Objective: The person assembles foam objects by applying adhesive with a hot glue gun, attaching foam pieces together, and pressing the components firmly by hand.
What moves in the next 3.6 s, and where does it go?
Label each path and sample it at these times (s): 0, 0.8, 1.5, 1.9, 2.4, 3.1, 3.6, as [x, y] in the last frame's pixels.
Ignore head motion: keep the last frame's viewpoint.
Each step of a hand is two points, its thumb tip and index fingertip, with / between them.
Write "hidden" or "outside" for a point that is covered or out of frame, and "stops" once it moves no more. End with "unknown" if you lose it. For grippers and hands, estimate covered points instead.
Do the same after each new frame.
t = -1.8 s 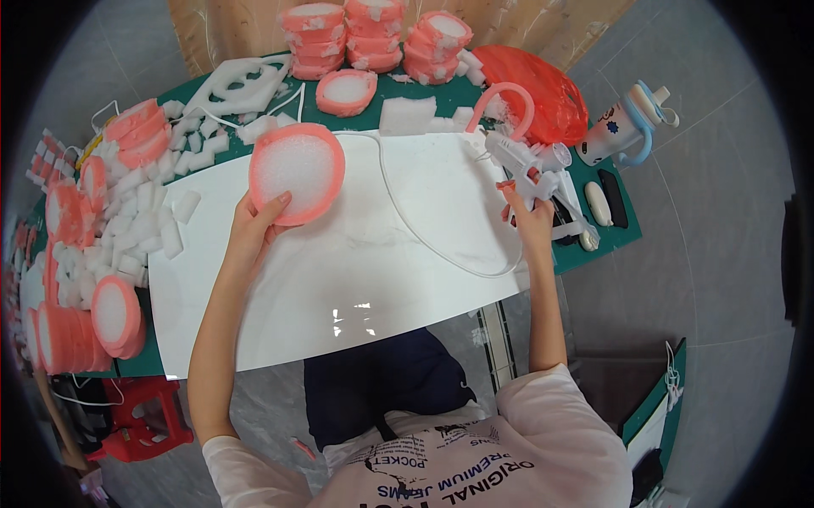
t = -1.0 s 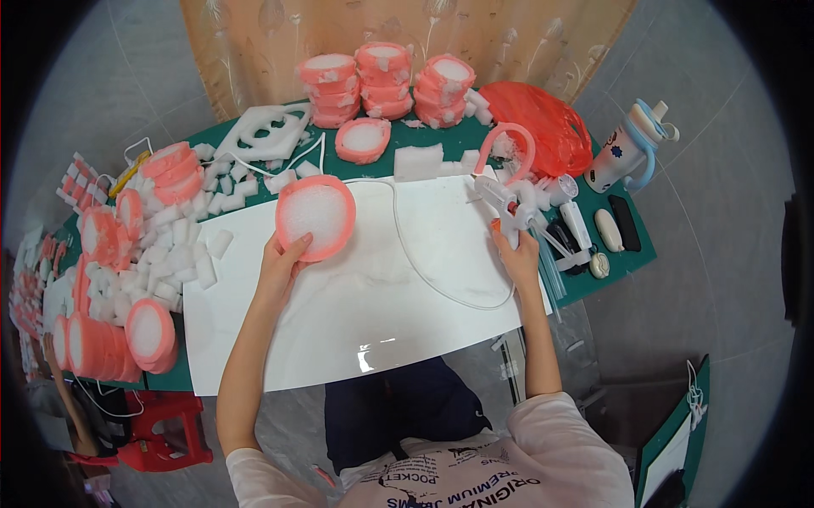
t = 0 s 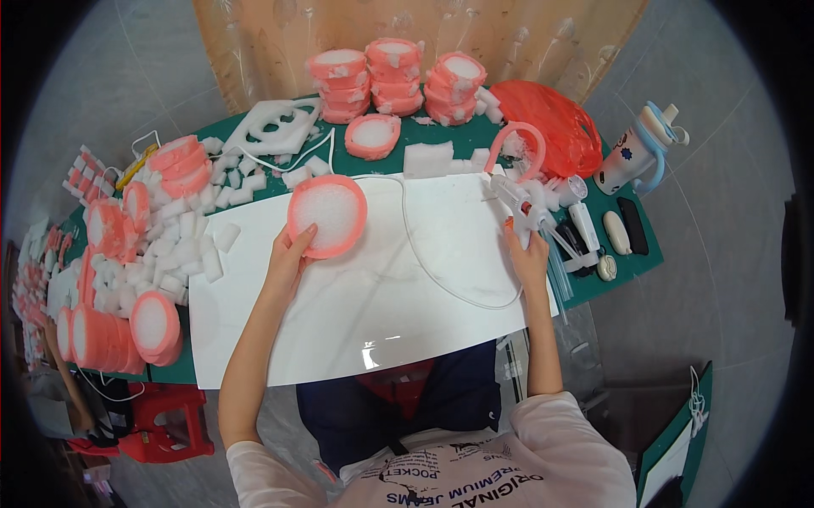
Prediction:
white hot glue gun: [521, 207] [535, 207] [535, 208] [537, 213] [540, 209] [534, 196] [535, 194]
left hand: [312, 225]/[316, 214] [317, 225]/[321, 221] [318, 226]/[321, 221] [319, 228]/[323, 224] stops
right hand: [507, 232]/[512, 223] [519, 229]/[518, 223] [522, 231]/[521, 228] [525, 230]/[523, 231] [523, 229]/[520, 230] [525, 216]/[522, 221] [526, 217]/[524, 220]

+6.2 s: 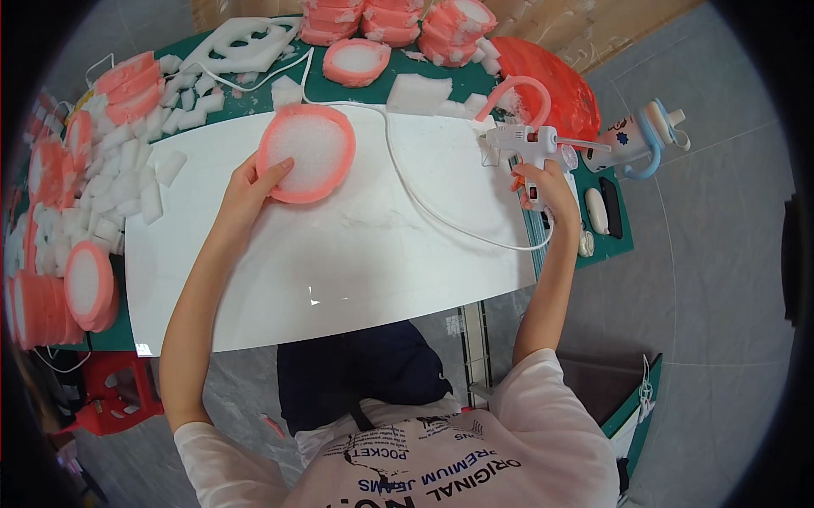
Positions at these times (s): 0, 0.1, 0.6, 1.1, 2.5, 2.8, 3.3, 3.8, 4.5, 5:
white hot glue gun: [528, 144] [528, 144] [530, 146] [532, 149] [533, 150] [532, 150] [533, 150] [535, 153] [538, 156] [539, 159]

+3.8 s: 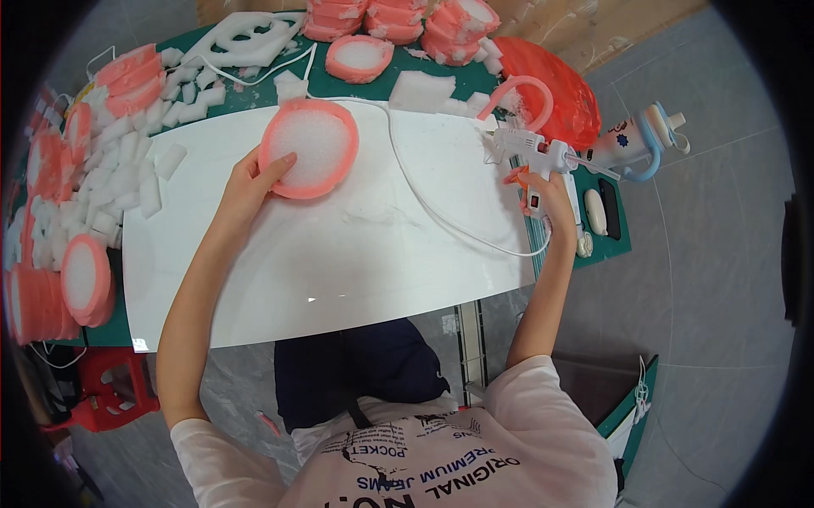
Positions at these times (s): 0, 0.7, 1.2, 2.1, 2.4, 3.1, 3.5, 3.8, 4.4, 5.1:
pink-rimmed white foam disc: [309, 149] [310, 149] [309, 150] [309, 149] [309, 149] [311, 149] [310, 150] [307, 150] [282, 151] [282, 151]
white hot glue gun: [537, 152] [539, 156] [541, 159] [556, 149] [580, 134] [653, 96] [691, 83] [643, 100] [432, 190] [340, 156]
right hand: [524, 175]/[517, 176] [525, 180]/[517, 180] [525, 181]/[517, 181] [540, 172]/[534, 171] [560, 158]/[556, 156] [625, 112]/[620, 90] [652, 90]/[642, 71] [611, 127]/[607, 110] [413, 222]/[426, 193] [509, 188]/[504, 167]

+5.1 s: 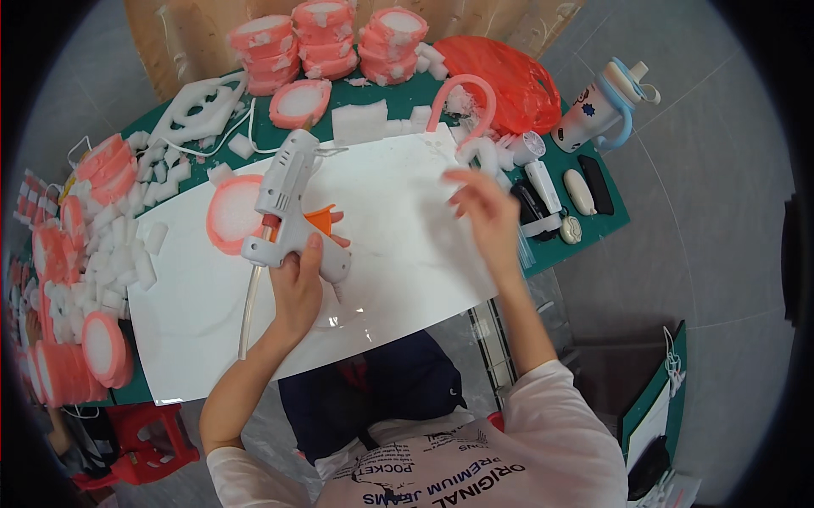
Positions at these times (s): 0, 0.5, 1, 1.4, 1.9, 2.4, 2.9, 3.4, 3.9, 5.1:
white hot glue gun: [287, 210] [287, 205] [285, 204] [289, 203] [286, 208] [280, 210] [294, 206] [303, 204] [301, 203] [310, 207]
left hand: [318, 234]/[319, 212] [317, 229]/[313, 205] [314, 227]/[308, 205] [318, 228]/[316, 207] [314, 231]/[307, 208] [309, 231]/[304, 210] [320, 228]/[319, 209] [330, 228]/[332, 216] stops
right hand: [462, 198]/[449, 178] [471, 104]/[460, 101] [626, 155]/[607, 140] [692, 190]/[678, 171] outside unknown

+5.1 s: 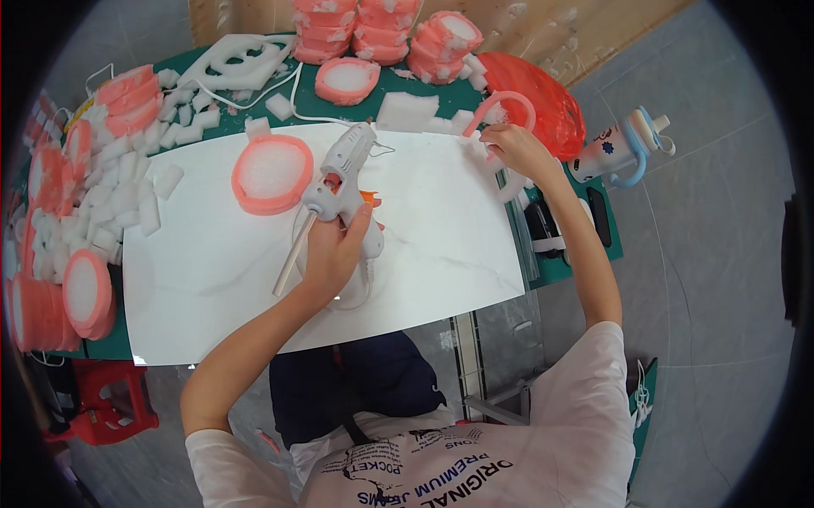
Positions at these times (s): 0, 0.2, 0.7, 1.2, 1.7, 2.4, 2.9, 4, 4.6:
right hand: [494, 150]/[485, 142] [486, 149]/[481, 144] [480, 148]/[484, 149] [481, 148]/[478, 142] [480, 134]/[481, 135] [483, 113]/[481, 123] [483, 147]/[479, 142] [601, 86]/[602, 82] [640, 118]/[634, 114]

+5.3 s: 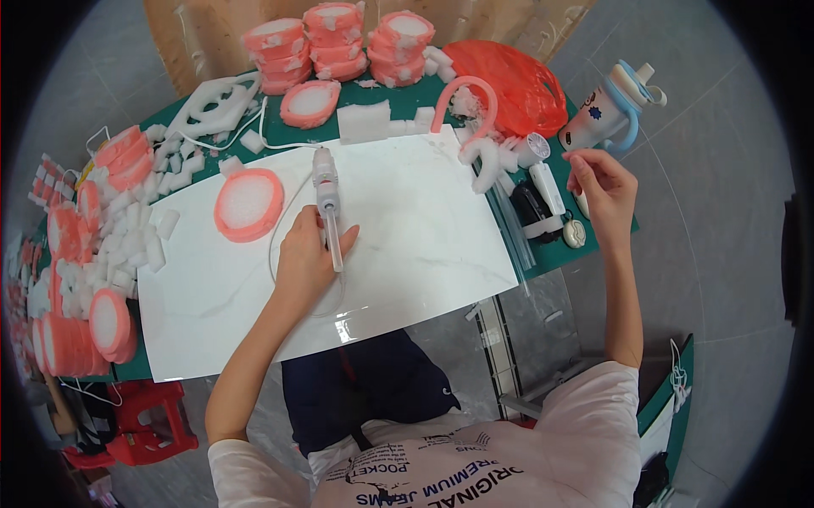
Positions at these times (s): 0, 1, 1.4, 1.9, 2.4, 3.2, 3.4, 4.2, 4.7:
left hand: [356, 231]/[324, 222] [451, 157]/[446, 124] [452, 146]/[453, 136] [441, 121]/[439, 118] [440, 114]/[434, 107] [429, 151]/[429, 143] [433, 152]/[432, 145] [450, 102]/[444, 99] [429, 134]/[428, 125]
right hand: [573, 159]/[566, 156] [594, 252]/[582, 241] [617, 171]/[599, 156] [468, 144]/[468, 135] [445, 139]/[447, 143] [463, 118]/[462, 115] [466, 116]/[466, 112] [450, 129]/[450, 126] [455, 127]/[454, 128]

